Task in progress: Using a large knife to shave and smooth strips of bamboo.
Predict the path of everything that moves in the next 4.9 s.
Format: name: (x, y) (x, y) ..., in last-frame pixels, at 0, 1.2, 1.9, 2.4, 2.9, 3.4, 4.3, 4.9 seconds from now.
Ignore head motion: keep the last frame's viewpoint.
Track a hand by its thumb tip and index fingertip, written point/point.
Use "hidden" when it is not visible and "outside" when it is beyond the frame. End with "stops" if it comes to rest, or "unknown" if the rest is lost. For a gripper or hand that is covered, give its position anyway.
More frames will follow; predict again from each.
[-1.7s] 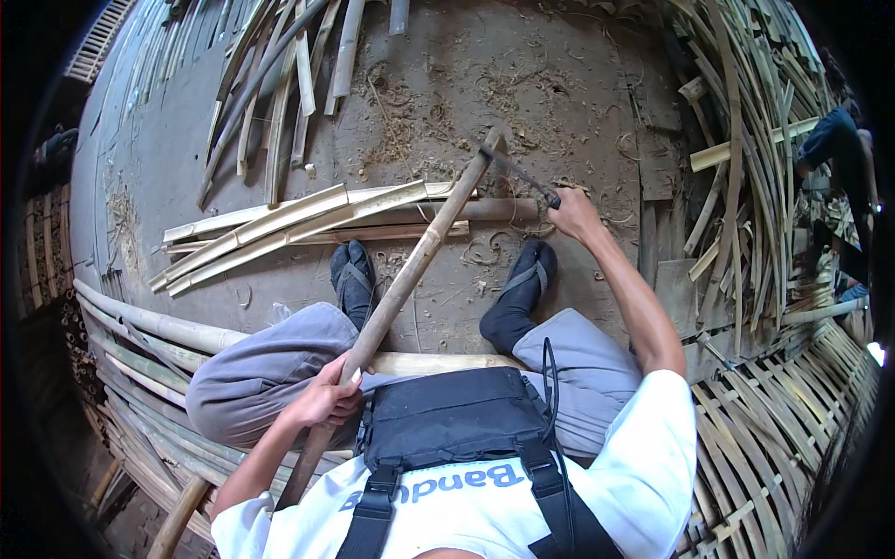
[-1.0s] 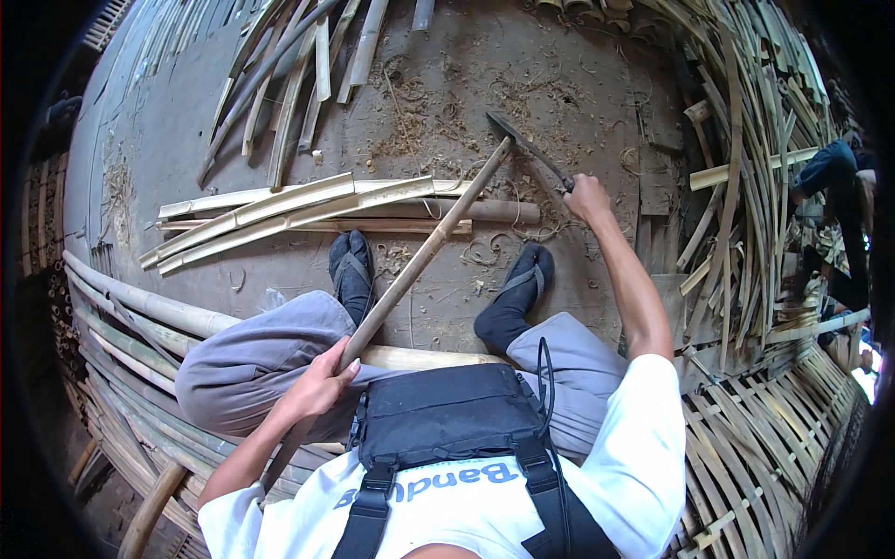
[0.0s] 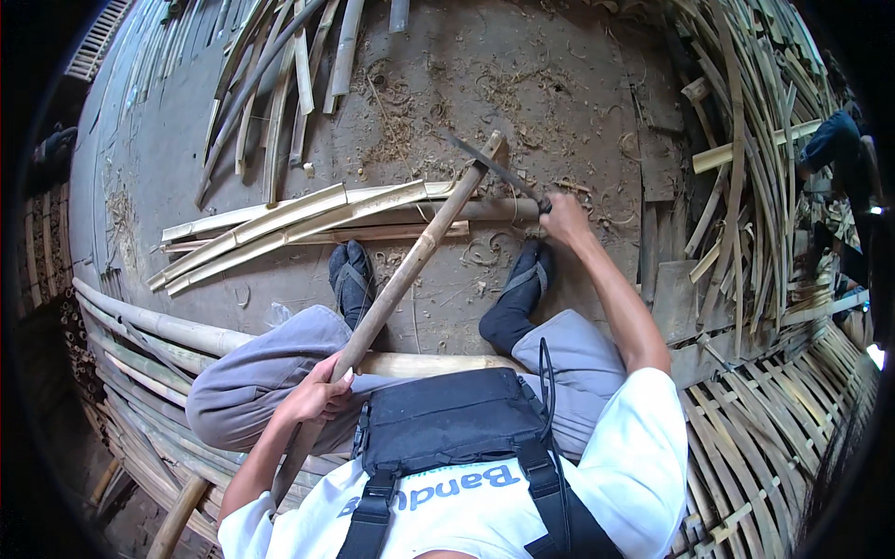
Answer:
long split bamboo strip: (392, 296) (394, 291) (373, 325) (368, 364) (372, 379) (350, 381) (389, 307) (393, 311)
large knife with dark handle: (505, 173) (504, 176) (553, 176) (483, 205) (476, 235) (466, 206) (422, 286) (437, 266)
left hand: (355, 375)/(358, 373) (353, 374)/(357, 377) (363, 370)/(367, 369) (357, 318)/(370, 315) (359, 428)/(347, 404) (341, 407)/(353, 394) (390, 372)/(392, 358) (392, 368)/(384, 349)
right hand: (546, 212)/(547, 203) (542, 219)/(546, 210) (581, 209)/(582, 205) (529, 253)/(533, 245) (527, 286)/(533, 279) (503, 291)/(520, 293) (487, 331)/(490, 308) (511, 293)/(509, 279)

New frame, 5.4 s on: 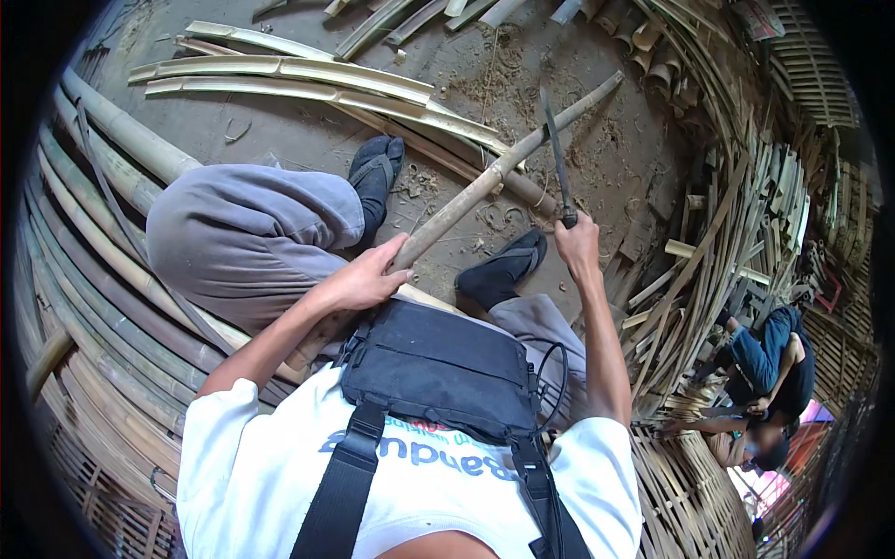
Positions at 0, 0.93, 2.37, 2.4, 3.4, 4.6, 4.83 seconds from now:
long split bamboo strip: (450, 214) (450, 211) (433, 233) (440, 231) (441, 213) (434, 201) (445, 196)
large knife with dark handle: (559, 162) (462, 217) (509, 207) (530, 200) (544, 188) (461, 201) (515, 183)
left hand: (411, 273)/(411, 249) (422, 274)/(407, 269) (419, 262)/(421, 256) (418, 255)/(423, 254) (337, 323)/(342, 291) (336, 311)/(339, 296) (337, 311)/(340, 295)
right hand: (553, 231)/(554, 226) (519, 270)/(517, 246) (534, 252)/(533, 248) (545, 249)/(543, 244) (543, 246)/(543, 237) (512, 260)/(514, 243) (531, 240)/(530, 236)

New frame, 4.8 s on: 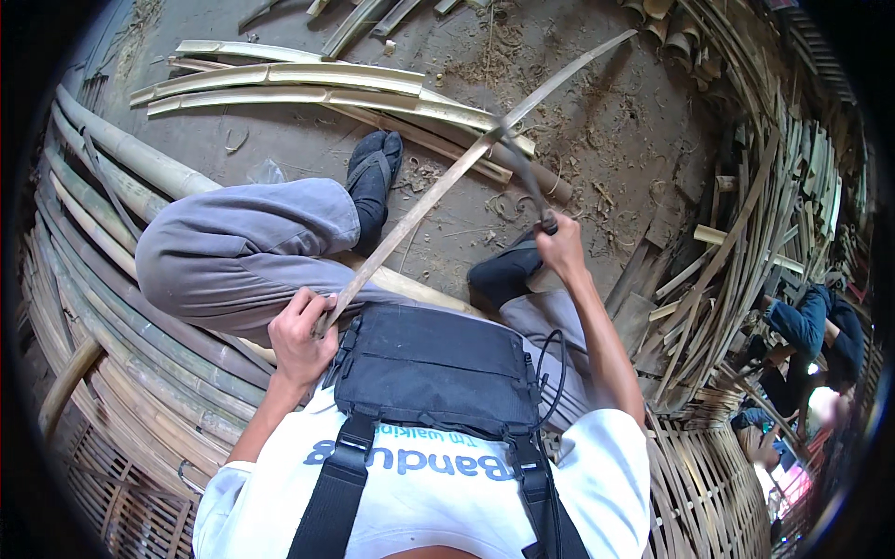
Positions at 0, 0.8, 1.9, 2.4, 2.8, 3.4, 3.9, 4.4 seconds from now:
long split bamboo strip: (436, 193) (403, 224) (449, 172) (445, 170) (434, 177) (432, 194) stops
large knife with dark handle: (522, 170) (562, 137) (575, 99) (622, 95) (581, 117) (459, 203) (420, 229) (419, 229)
left hand: (330, 318)/(331, 303) (346, 313)/(337, 291) (295, 355)/(301, 325) (303, 343)/(305, 318) (322, 338)/(310, 324) (341, 324)/(352, 307) (352, 311)/(365, 291) (360, 306)/(372, 292)
right hand: (542, 232)/(541, 227) (559, 198)/(560, 197) (613, 165)/(611, 160) (633, 132)/(637, 140) (588, 184)/(593, 189) (517, 269)/(515, 250) (504, 273)/(502, 257) (507, 251)/(506, 236)

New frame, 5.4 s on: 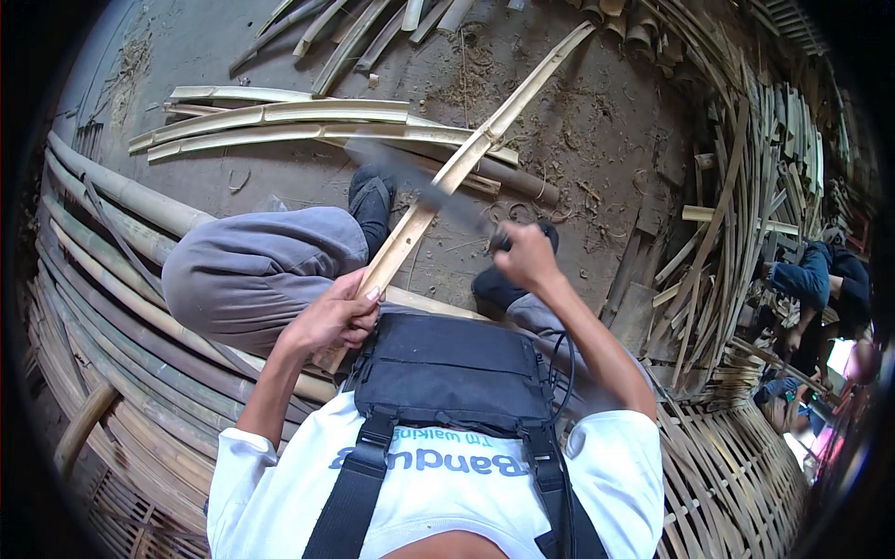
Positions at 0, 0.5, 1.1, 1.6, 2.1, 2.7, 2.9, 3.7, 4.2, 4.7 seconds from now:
long split bamboo strip: (436, 194) (448, 205) (461, 173) outside hidden hidden hidden hidden hidden hidden
large knife with dark handle: (436, 197) (507, 168) (525, 127) (577, 143) (620, 84) (610, 94) (542, 7) (572, 97) (537, 70) (539, 31)
left hand: (382, 296)/(382, 297) (392, 299)/(393, 297) (363, 278)/(386, 238) (73, 192)/(113, 39) unknown
right hand: (507, 246)/(507, 237) (530, 232)/(530, 222) (549, 203)/(555, 199) (569, 178)/(577, 178) (586, 176)/(583, 196) (582, 149)/(579, 170) (566, 139)/(567, 159) (544, 150)/(548, 168) (526, 120)/(528, 134) (527, 114)/(526, 128)

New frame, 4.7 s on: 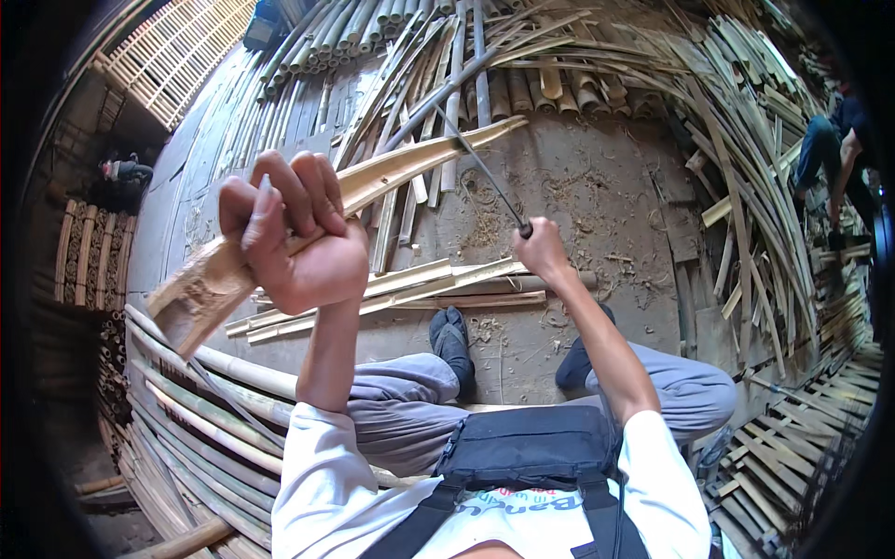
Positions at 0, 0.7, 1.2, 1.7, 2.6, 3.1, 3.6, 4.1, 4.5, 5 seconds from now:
long split bamboo strip: (361, 186) (387, 193) (354, 196) (344, 212) (267, 252) (275, 221) (287, 223) (266, 208) (274, 113) (278, 101)
large knife with dark handle: (487, 172) (483, 170) (422, 179) (403, 185) (545, 250) (449, 236) (417, 224) (414, 210) (440, 214) (387, 160)
left hand: (269, 189)/(275, 229) (290, 219)/(285, 245) (261, 229)/(261, 257) (221, 274)/(219, 306) (70, 362)/(91, 397) (150, 191)/(176, 251) (201, 174)/(193, 251) (154, 158)/(153, 223) (154, 16)/(164, 18) unknown
right hand: (512, 236)/(517, 246) (502, 228)/(507, 236) (476, 237)/(478, 245) (475, 234)/(483, 246) (539, 277)/(546, 277) (462, 274)/(472, 280) (454, 270)/(463, 283) (451, 279)/(457, 287) (454, 271)/(471, 278) (428, 254)/(447, 269)

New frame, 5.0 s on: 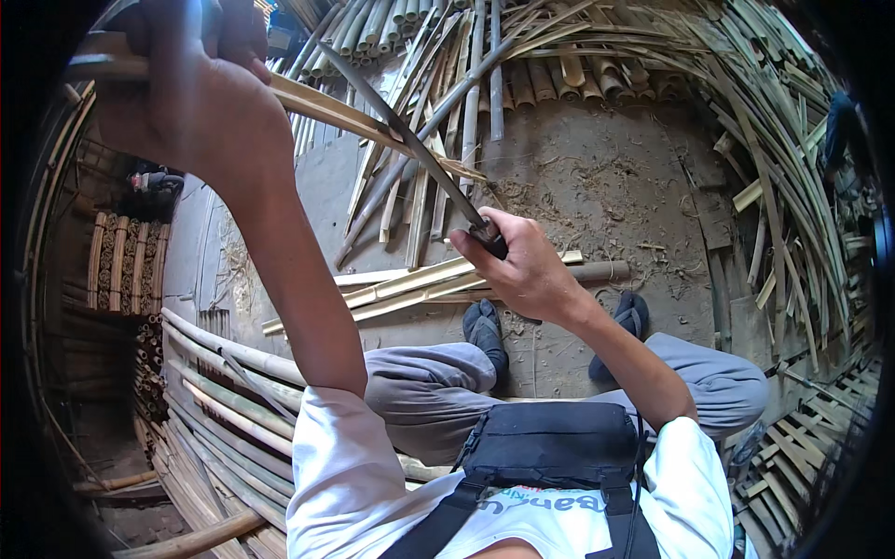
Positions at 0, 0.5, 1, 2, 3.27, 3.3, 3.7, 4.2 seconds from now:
long split bamboo strip: (294, 95) (276, 183) (223, 261) (306, 293) (310, 270) (309, 270) (304, 261) (311, 248)
large knife with dark handle: (417, 148) (455, 199) (436, 213) (446, 208) (532, 237) (529, 235) (448, 241) (502, 225)
left hand: outside/(189, 49) (122, 119)/(150, 197) (153, 215)/(167, 275) (182, 291)/(200, 338) (133, 315)/(158, 359) (131, 315)/(157, 354) (108, 295)/(127, 308) (105, 285)/(128, 296)
right hand: (461, 239)/(480, 254) (473, 251)/(491, 255) (461, 257)/(474, 258) (486, 252)/(495, 251) (552, 286)/(564, 292) (546, 285)/(557, 290) (486, 295)/(500, 299) (517, 271)/(521, 274)

